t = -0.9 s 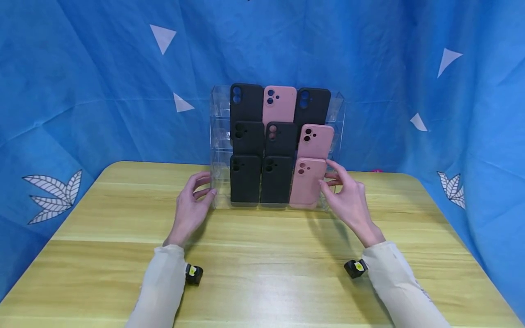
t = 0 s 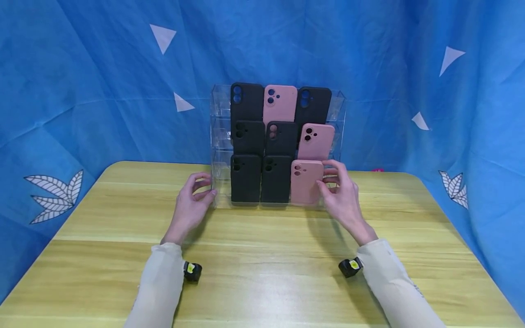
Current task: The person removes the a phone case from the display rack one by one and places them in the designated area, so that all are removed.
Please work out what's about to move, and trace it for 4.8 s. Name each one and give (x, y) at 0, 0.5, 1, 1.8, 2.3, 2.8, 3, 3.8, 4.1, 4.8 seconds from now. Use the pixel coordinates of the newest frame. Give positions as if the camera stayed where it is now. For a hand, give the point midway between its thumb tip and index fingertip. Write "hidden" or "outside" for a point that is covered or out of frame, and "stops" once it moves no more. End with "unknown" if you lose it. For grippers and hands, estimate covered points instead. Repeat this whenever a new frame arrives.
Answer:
pink phone case: (307, 183) (311, 175) (313, 173) (295, 195) (282, 210) (273, 219) (268, 222) (256, 230) (250, 234) (241, 237)
right hand: (321, 172) (327, 165) (331, 163) (314, 181) (301, 193) (290, 201) (285, 203) (269, 211) (262, 214) (253, 218)

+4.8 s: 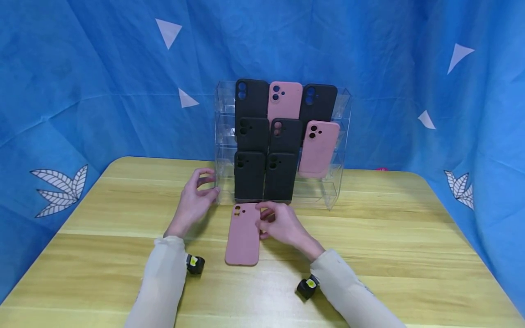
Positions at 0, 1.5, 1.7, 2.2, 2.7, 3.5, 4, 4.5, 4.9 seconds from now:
black phone case: (280, 178) (280, 178) (280, 178) (280, 177) (280, 178) (292, 173) (293, 187) (290, 203) (285, 210)
right hand: (256, 216) (295, 173) (295, 173) (294, 174) (293, 175) (302, 169) (306, 176) (303, 189) (296, 196)

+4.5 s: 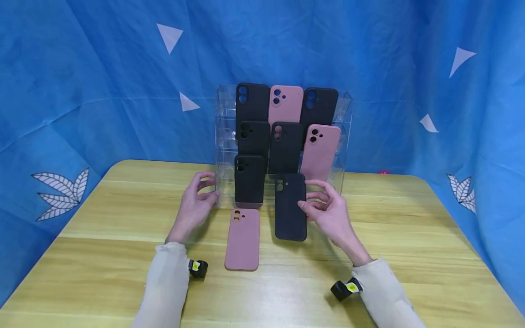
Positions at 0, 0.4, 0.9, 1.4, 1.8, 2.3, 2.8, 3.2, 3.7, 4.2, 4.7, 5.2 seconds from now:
black phone case: (290, 207) (286, 215) (280, 224) (278, 234) (277, 239) (275, 239) stops
right hand: (304, 192) (297, 199) (291, 209) (288, 217) (286, 223) (285, 224) (280, 224) (281, 223) (281, 211) (279, 197) (274, 188) (269, 184)

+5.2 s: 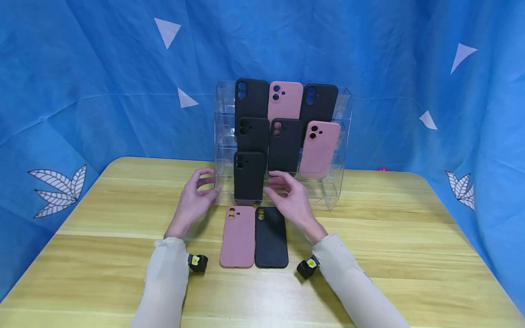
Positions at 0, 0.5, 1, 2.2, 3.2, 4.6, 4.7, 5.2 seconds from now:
black phone case: (249, 176) (249, 176) (248, 177) (258, 173) (270, 186) (301, 220) (303, 223) (307, 232)
right hand: (268, 181) (264, 178) (264, 177) (274, 172) (286, 180) (316, 211) (317, 214) (320, 220)

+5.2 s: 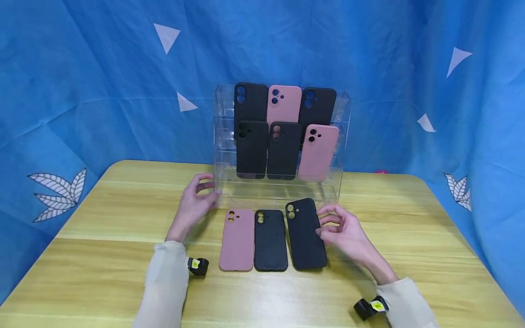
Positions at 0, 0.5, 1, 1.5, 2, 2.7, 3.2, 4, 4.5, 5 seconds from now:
right hand: (319, 223) (316, 225) (313, 228) (312, 230) (313, 230) (332, 184) (338, 157) (335, 142) stops

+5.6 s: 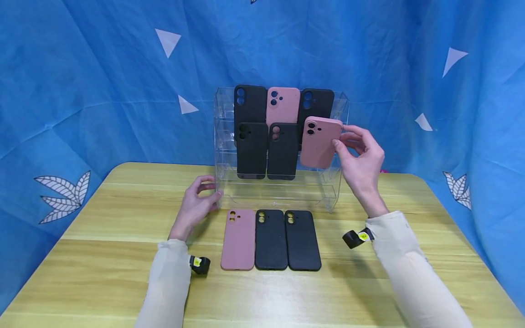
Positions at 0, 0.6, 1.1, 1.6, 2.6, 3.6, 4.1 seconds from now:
pink phone case: (320, 142) (324, 138) (326, 159) (334, 182) (341, 213) (340, 229) (341, 230)
right hand: (339, 133) (346, 132) (346, 146) (352, 164) (352, 195) (351, 208) (351, 209)

